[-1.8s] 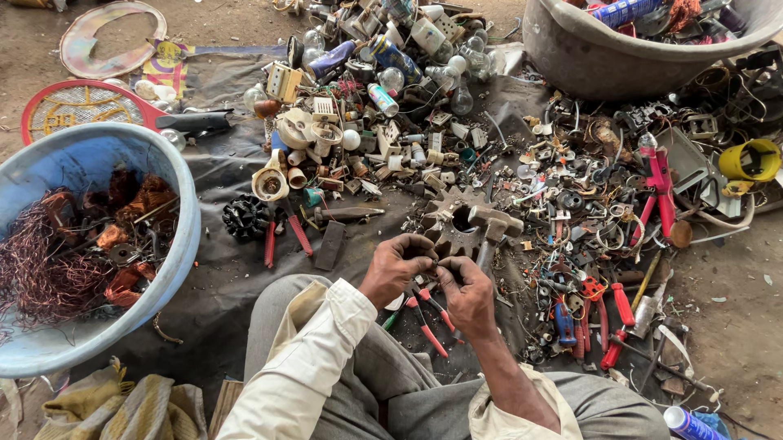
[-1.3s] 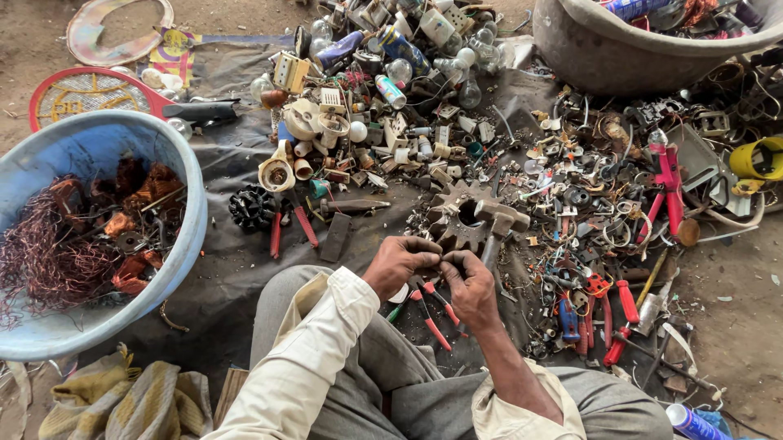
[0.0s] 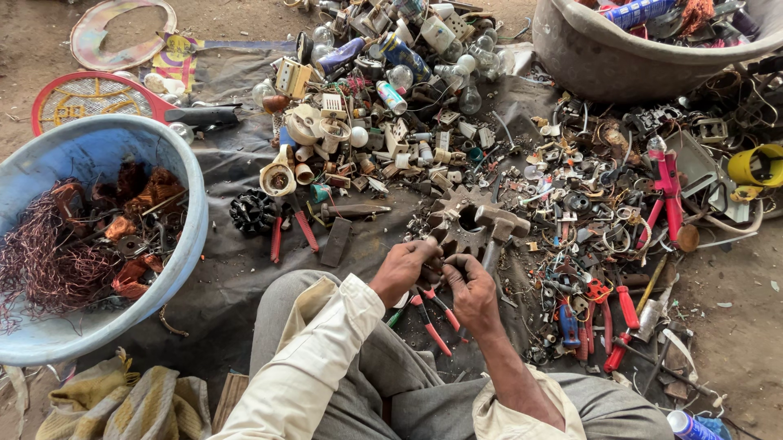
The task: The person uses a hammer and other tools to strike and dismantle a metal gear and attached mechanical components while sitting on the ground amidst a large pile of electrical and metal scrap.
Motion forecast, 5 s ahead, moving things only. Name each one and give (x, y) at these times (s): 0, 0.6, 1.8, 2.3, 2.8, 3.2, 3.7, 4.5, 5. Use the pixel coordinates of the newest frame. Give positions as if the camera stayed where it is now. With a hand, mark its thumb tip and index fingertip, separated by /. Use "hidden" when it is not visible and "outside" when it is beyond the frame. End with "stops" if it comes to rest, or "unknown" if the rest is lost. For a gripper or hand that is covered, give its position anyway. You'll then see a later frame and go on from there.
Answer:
red and black handled pliers: (429, 310) (429, 310) (429, 310) (429, 310) (429, 299) (424, 284) stops
small copper-wound scrap part: (437, 260) (445, 264) (443, 264) (425, 240) (399, 219) (414, 220) (415, 230) (415, 231) (413, 224)
left hand: (430, 242)/(439, 258) (436, 255)/(442, 253) (438, 267)/(442, 256) (418, 236)/(424, 226) (397, 209)/(403, 202) (407, 215)/(414, 207) (411, 226)/(420, 221) (411, 227)/(420, 225) (408, 221)/(412, 213)
right hand: (446, 266)/(445, 264) (449, 266)/(451, 261) (444, 269)/(444, 262) (433, 303)/(437, 291) (425, 312)/(423, 298) (433, 330)/(429, 305) (438, 326)/(429, 296) (443, 330)/(427, 295) (443, 334)/(419, 293)

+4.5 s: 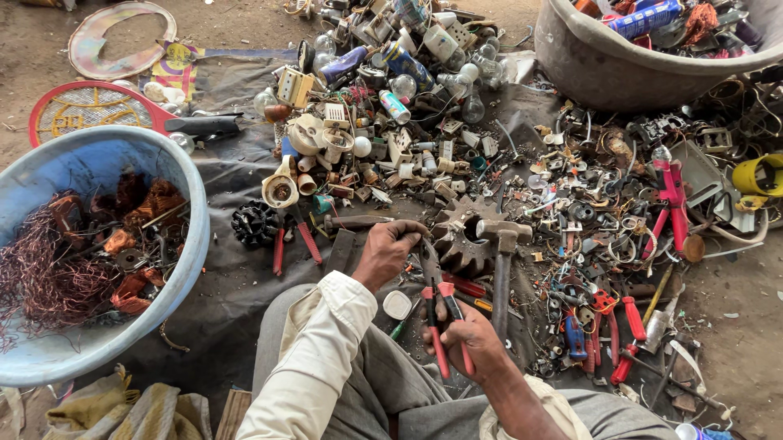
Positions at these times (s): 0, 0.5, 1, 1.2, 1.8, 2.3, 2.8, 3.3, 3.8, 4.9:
red and black handled pliers: (438, 293) (435, 291) (437, 289) (439, 289) (442, 293) (441, 298) (442, 297) (423, 319) (437, 296) (516, 268)
small copper-wound scrap part: (421, 238) (419, 231) (422, 234) (421, 236) (421, 234) (419, 240) (424, 239) (402, 233) (414, 247) hidden
left hand: (417, 235)/(425, 232) (413, 228)/(417, 220) (419, 231)/(420, 224) (419, 233)/(421, 225) (417, 230)/(425, 226) (415, 227)/(429, 235) (421, 235)/(430, 234) (391, 215)/(399, 222) (416, 234)/(421, 236) (210, 209)/(207, 209)
right hand: (450, 340)/(433, 304) (451, 345)/(425, 302) (451, 339)/(427, 298) (453, 340)/(430, 305) (454, 344)/(449, 323) (458, 351)/(450, 327) (452, 344)/(437, 322) (437, 360)/(426, 344) (455, 343)/(432, 316) (501, 304)/(494, 278)

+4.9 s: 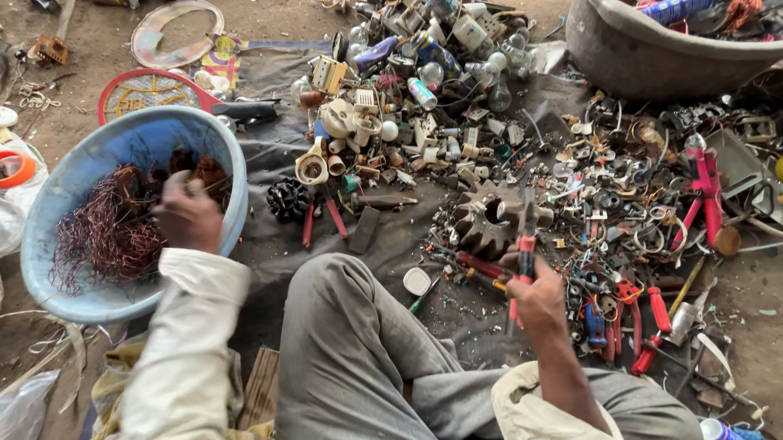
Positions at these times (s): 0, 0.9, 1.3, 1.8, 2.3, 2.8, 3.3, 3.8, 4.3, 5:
red and black handled pliers: (525, 248) (437, 297) (439, 314) stops
small metal electrical component: hidden hidden (451, 238) (466, 259) stops
left hand: (241, 186)/(238, 187) (400, 203)/(400, 204) (449, 236)/(456, 235) (462, 252)/(469, 251) (460, 250)/(465, 248) (461, 250)/(466, 250) (463, 250)/(465, 251) (466, 254)/(469, 254) stops
right hand: (510, 284)/(504, 260) (458, 323)/(456, 315) (473, 262)/(467, 256) (475, 255)/(471, 254) stops

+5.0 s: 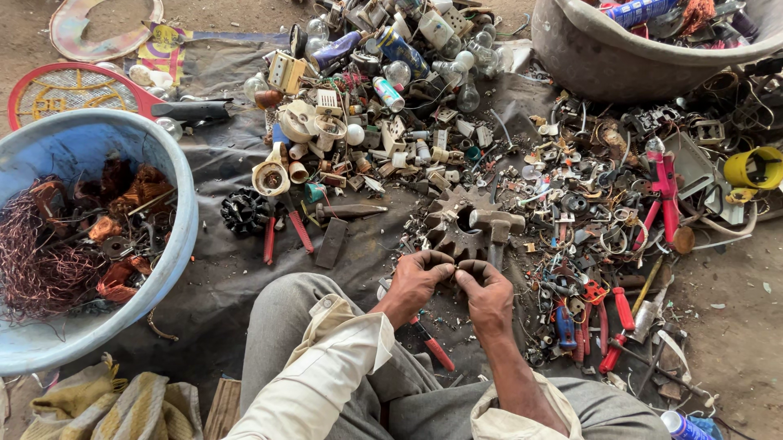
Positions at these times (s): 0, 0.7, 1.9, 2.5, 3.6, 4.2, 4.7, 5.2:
small metal electrical component: (454, 273) (453, 274) (448, 275) (459, 269) (454, 276) (453, 272) (430, 246) (428, 240)
left hand: (451, 267)/(453, 264) (451, 265)/(453, 262) (442, 259)/(442, 254) (457, 266)/(461, 259) (456, 259)/(458, 271) (455, 257)/(453, 275) (427, 230)/(430, 226) (420, 224)/(419, 223)
right hand: (460, 269)/(458, 266) (459, 271)/(458, 268) (463, 277)/(461, 267) (464, 270)/(459, 264) (463, 268)/(465, 269) (460, 271)/(462, 269) (452, 296)/(459, 281) (464, 285)/(466, 266)

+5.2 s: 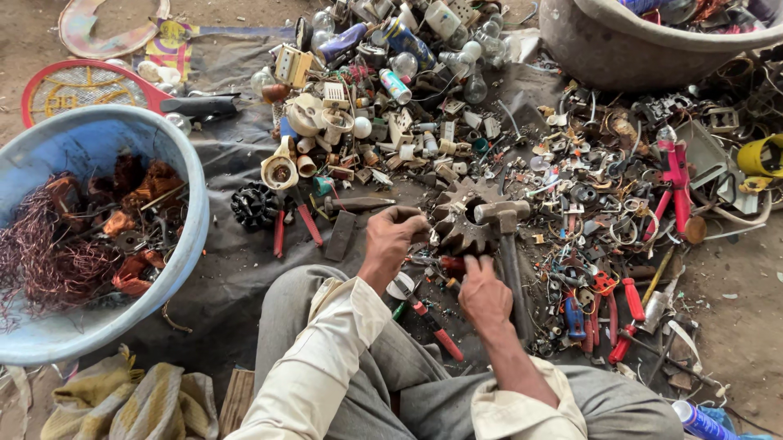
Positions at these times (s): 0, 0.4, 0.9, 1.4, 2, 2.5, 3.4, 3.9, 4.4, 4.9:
red-handled screwdriver: (451, 263) (447, 271) (468, 262) (465, 260) (462, 264) (462, 266) stops
right hand: (467, 279)/(469, 260) (454, 292)/(469, 280) (489, 281)/(477, 276) (472, 281)/(476, 268) (467, 284)/(477, 266) (462, 283)/(477, 277) (461, 290)/(480, 293) (456, 285)/(477, 279) (459, 283)/(473, 275) (463, 278)/(473, 275)

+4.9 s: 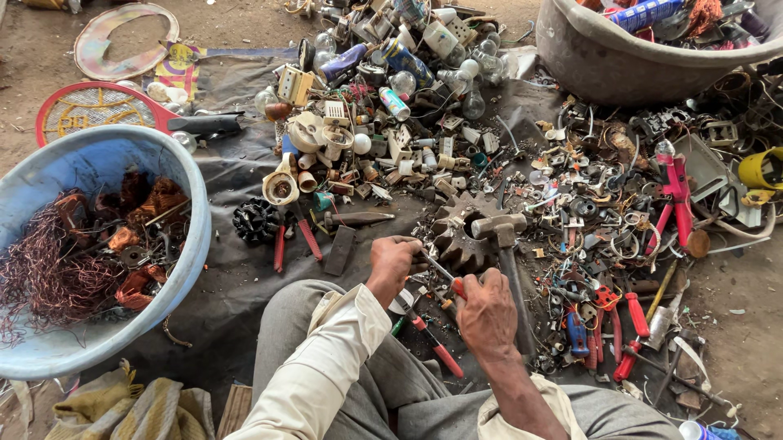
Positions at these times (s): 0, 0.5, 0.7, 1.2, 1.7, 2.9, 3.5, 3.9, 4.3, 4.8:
red-handled screwdriver: (456, 284) (460, 287) (465, 303) (392, 260) (467, 289) (468, 298) (466, 300) (470, 294) stops
small metal electrical component: (420, 251) (425, 247) (427, 248) (435, 241) (442, 234) (435, 246) (435, 251) stops
left hand: (420, 242)/(421, 242) (424, 237)/(425, 246) (422, 231)/(423, 240) (395, 230)/(406, 225) (436, 233)/(443, 227) (430, 244)/(438, 240) stops
right hand: (456, 291)/(467, 288) (456, 299)/(471, 292) (464, 282)/(461, 278) (398, 228)/(375, 232) (465, 283)/(452, 275) (476, 306)/(465, 299) (459, 309)/(477, 296) (465, 305)/(490, 297) (468, 303)/(490, 285) (469, 301)/(485, 284)

